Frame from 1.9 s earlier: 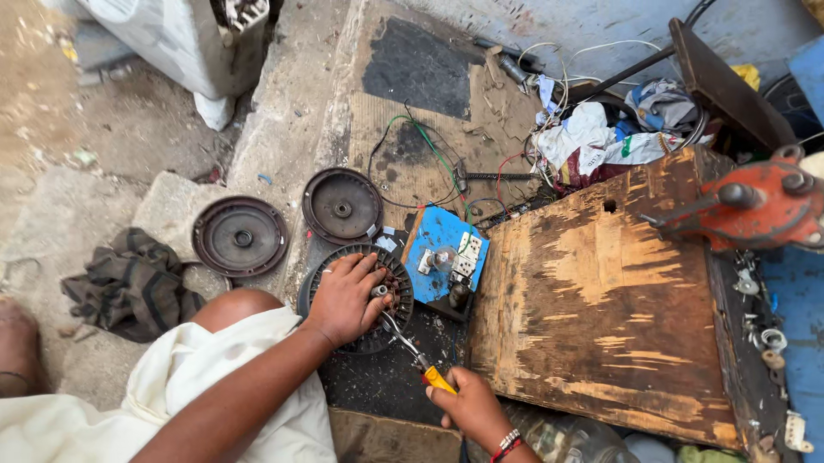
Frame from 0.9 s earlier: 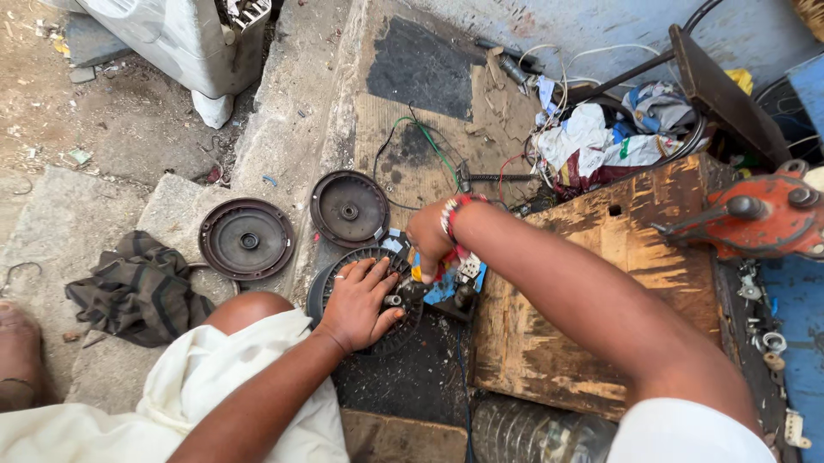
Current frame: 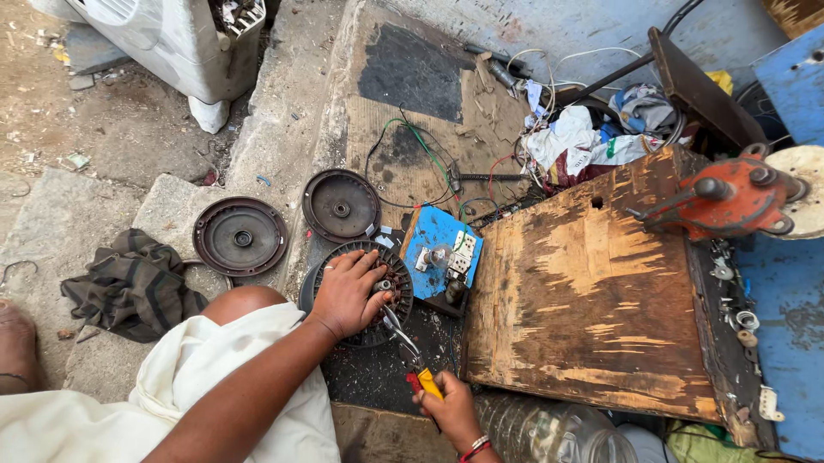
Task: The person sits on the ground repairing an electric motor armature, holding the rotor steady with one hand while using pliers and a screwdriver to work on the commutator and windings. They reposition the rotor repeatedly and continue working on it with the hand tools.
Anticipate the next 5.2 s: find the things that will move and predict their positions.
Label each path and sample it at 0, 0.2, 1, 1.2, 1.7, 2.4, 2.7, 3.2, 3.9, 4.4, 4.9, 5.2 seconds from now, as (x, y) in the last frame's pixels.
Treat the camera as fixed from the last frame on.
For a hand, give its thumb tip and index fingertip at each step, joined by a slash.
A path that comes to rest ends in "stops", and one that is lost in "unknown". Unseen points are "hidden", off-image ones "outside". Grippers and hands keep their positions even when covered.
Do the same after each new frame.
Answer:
pliers with yellow and red handles: (417, 365) (412, 366) (423, 292) (436, 312) (401, 364) (388, 364) (375, 363) (401, 380) (434, 355) (438, 331) stops
right hand: (414, 385)/(426, 386) (407, 381)/(416, 383) (446, 303)/(449, 271) (456, 332)/(461, 306) (383, 373)/(396, 374) (371, 363)/(384, 360) (362, 341)/(368, 342) (386, 393)/(399, 388) (437, 374)/(448, 361) (448, 350)/(466, 342) (451, 347)/(460, 330) (451, 351)/(459, 337)

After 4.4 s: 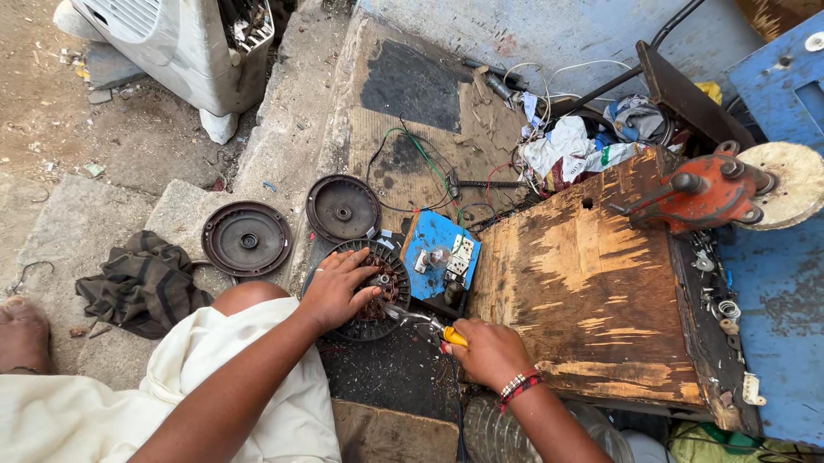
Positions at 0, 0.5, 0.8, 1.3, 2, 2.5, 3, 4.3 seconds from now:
pliers with yellow and red handles: (435, 328) (434, 327) (433, 330) (433, 334) (430, 343) (424, 351) (411, 358) (418, 341)
left hand: (379, 290)/(375, 265) (380, 288)/(375, 265) (379, 289)/(375, 265) (380, 290)/(376, 266) (381, 292)/(376, 269) (385, 292)/(382, 266) (380, 291)/(379, 260) (393, 278)/(385, 240)
right hand: (445, 346)/(463, 339) (448, 343)/(456, 327) (447, 347)/(456, 334) (450, 353)/(460, 341) (446, 361)/(459, 352) (435, 372)/(447, 362) (406, 375)/(417, 371) (417, 363)/(431, 350)

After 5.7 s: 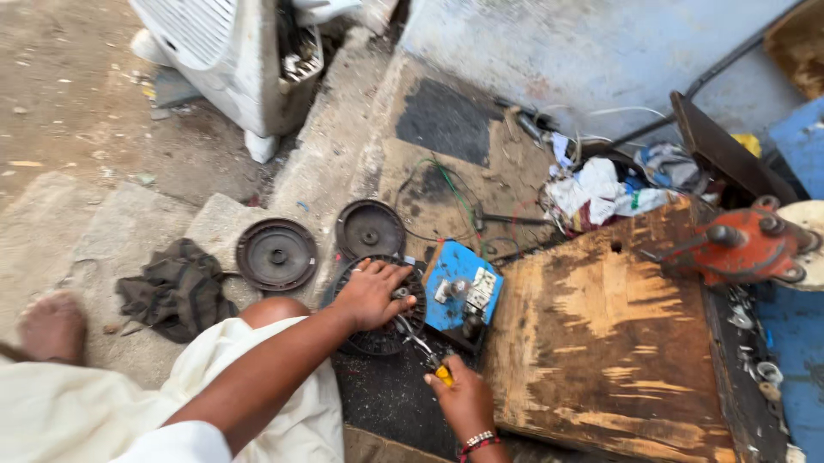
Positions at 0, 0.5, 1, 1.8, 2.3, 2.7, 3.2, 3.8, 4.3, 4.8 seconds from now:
pliers with yellow and red handles: (433, 360) hidden hidden (423, 352) (430, 356) (444, 351) (433, 283) (435, 355) (430, 358) (444, 331)

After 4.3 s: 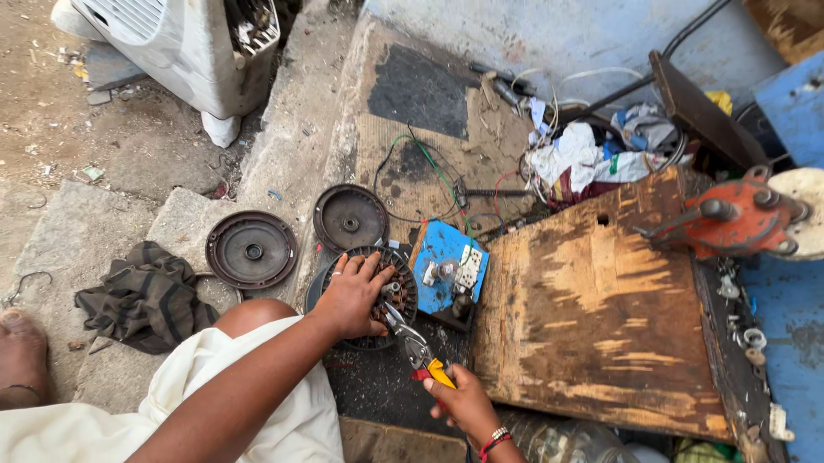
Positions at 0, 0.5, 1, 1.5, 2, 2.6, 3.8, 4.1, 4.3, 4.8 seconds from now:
pliers with yellow and red handles: (422, 358) (436, 332) (437, 299) (423, 353) (434, 298) (424, 330) (440, 351) (435, 355) (431, 358) (428, 359)
right hand: (427, 382)/(438, 386) (443, 357)/(472, 345) (451, 319)/(470, 294) (424, 370)/(448, 376) (445, 308)/(463, 284) (421, 346)/(443, 353) (444, 369)/(471, 363) (434, 373)/(462, 370) (429, 374)/(454, 374) (424, 373)/(443, 372)

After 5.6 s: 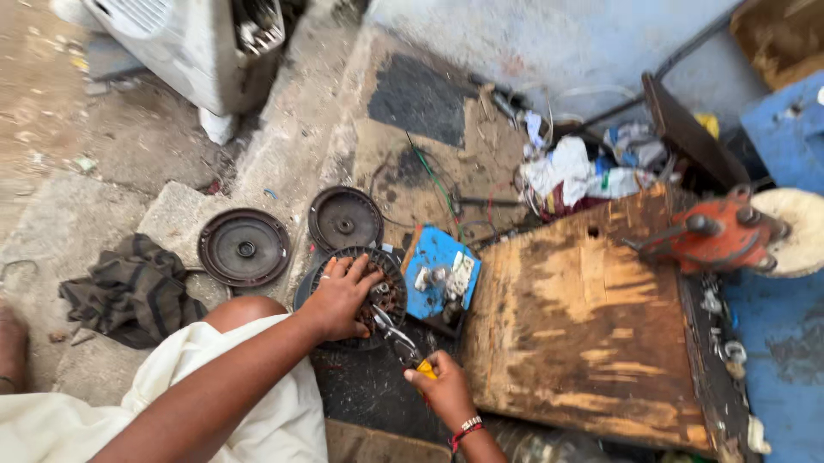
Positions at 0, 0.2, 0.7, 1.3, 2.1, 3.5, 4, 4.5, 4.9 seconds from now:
pliers with yellow and red handles: (412, 356) (411, 355) (411, 359) (416, 355) (436, 329) (425, 315) (419, 359) (428, 318) (429, 324)
right hand: (406, 373)/(424, 373) (410, 377)/(424, 362) (428, 387)/(412, 365) (419, 375)/(425, 376) (441, 346)/(463, 337) (433, 330)/(460, 318) (415, 369)/(432, 381) (431, 334)/(461, 327) (427, 338)/(455, 340)

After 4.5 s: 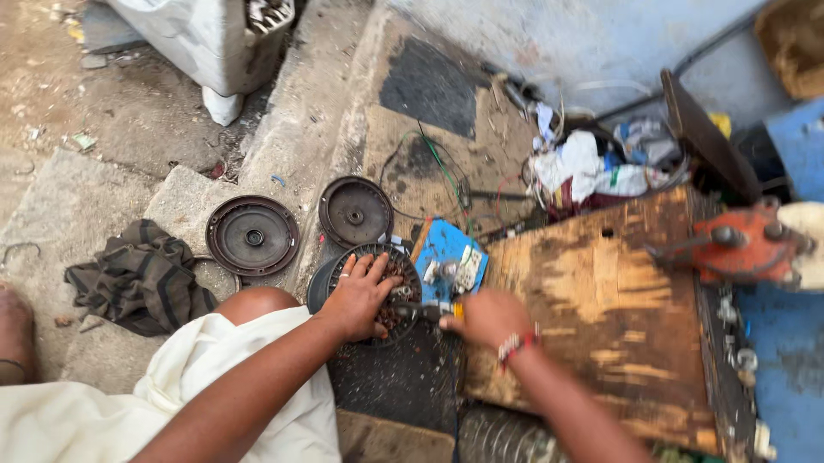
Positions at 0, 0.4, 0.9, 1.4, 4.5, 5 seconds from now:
round motor armature with copper windings: (373, 293) (373, 291) (373, 291) (371, 286) (377, 272) (377, 272)
left hand: (381, 336)/(398, 276) (380, 334)/(399, 274) (378, 331)/(398, 274) (378, 327)/(398, 267) (294, 283)/(285, 211) (336, 290)/(332, 225)
right hand: (442, 326)/(470, 321) (436, 330)/(464, 333) (431, 338)/(456, 345) (435, 314)/(465, 316) unknown

